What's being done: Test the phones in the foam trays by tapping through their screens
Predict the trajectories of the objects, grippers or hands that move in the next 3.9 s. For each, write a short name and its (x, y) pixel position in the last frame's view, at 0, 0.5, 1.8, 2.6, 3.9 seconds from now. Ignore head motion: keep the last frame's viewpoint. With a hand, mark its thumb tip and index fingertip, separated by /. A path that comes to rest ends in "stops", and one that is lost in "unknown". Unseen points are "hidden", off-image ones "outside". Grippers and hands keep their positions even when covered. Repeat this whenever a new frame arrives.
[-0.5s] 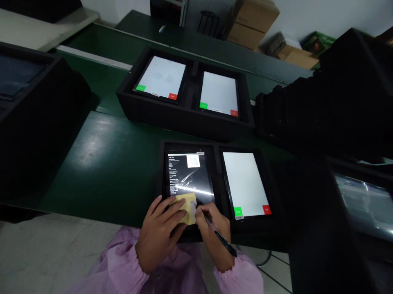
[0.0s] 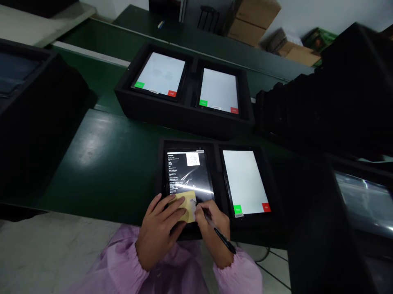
yellow label sheet: (185, 207) (185, 207) (187, 209) (196, 207) (206, 203)
black pen: (217, 230) (217, 230) (216, 226) (228, 230) (235, 231)
small white label sticker: (193, 204) (193, 204) (194, 206) (207, 207) (222, 212)
left hand: (184, 218)/(188, 213) (184, 218)/(188, 212) (181, 210)/(184, 200) (189, 201)/(191, 196) (192, 187)/(193, 190)
right hand: (199, 207)/(197, 212) (198, 206)/(197, 210) (206, 202)/(208, 195) (212, 206)/(217, 194) (224, 207)/(231, 196)

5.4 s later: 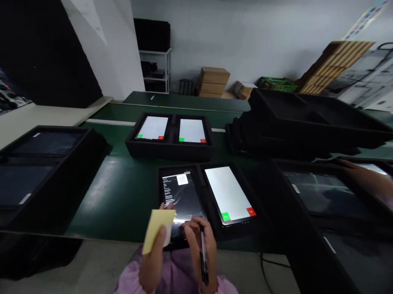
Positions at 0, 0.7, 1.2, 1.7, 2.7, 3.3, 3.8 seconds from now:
yellow label sheet: (158, 229) outside (119, 263) (134, 239) (140, 217) (152, 211) (152, 216)
black pen: (203, 253) (212, 186) (211, 183) (215, 182) (207, 183) (178, 216) (181, 222)
left hand: (161, 225)/(163, 213) outside/(140, 283) (118, 260)/(130, 249) (148, 247)/(147, 234) (146, 214)/(148, 212) (152, 211)/(160, 206) (154, 219)/(157, 213)
right hand: (190, 225)/(193, 217) (209, 188)/(206, 181) (216, 174)/(211, 188) (226, 173)/(216, 189) (199, 176)/(204, 190) (161, 214)/(161, 219) (162, 219)/(171, 232)

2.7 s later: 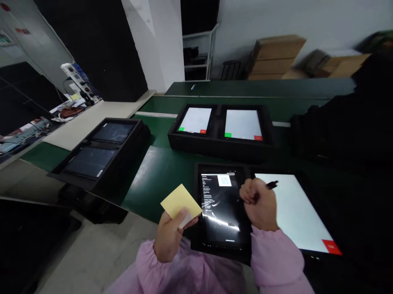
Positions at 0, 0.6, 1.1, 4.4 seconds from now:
yellow label sheet: (181, 207) (195, 206) (194, 210) hidden
black pen: (264, 189) (224, 219) (228, 227) (233, 232)
left hand: (187, 207)/(188, 203) (196, 207)/(201, 201) (196, 214)/(197, 207) (166, 253)/(160, 259)
right hand: (253, 178)/(257, 196) (206, 212)/(203, 215) (206, 218)/(215, 233) (226, 233)/(232, 228)

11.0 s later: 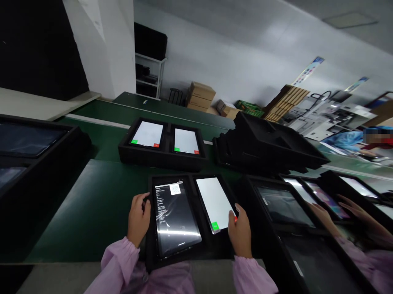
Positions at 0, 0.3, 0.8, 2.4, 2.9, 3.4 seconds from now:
black foam tray with two tablets: (196, 212) (195, 212) (195, 210) (178, 217) (168, 150) (163, 134)
small white label sticker: (182, 229) (181, 228) (181, 225) (149, 240) (141, 155) (146, 133)
left hand: (148, 199)/(149, 193) (145, 212)/(145, 203) (147, 234)/(146, 219) (104, 240)/(110, 225) (86, 161)/(87, 145) (118, 138)/(120, 141)
right hand: (232, 211)/(233, 204) (234, 210)/(235, 207) (240, 215)/(237, 210) unknown

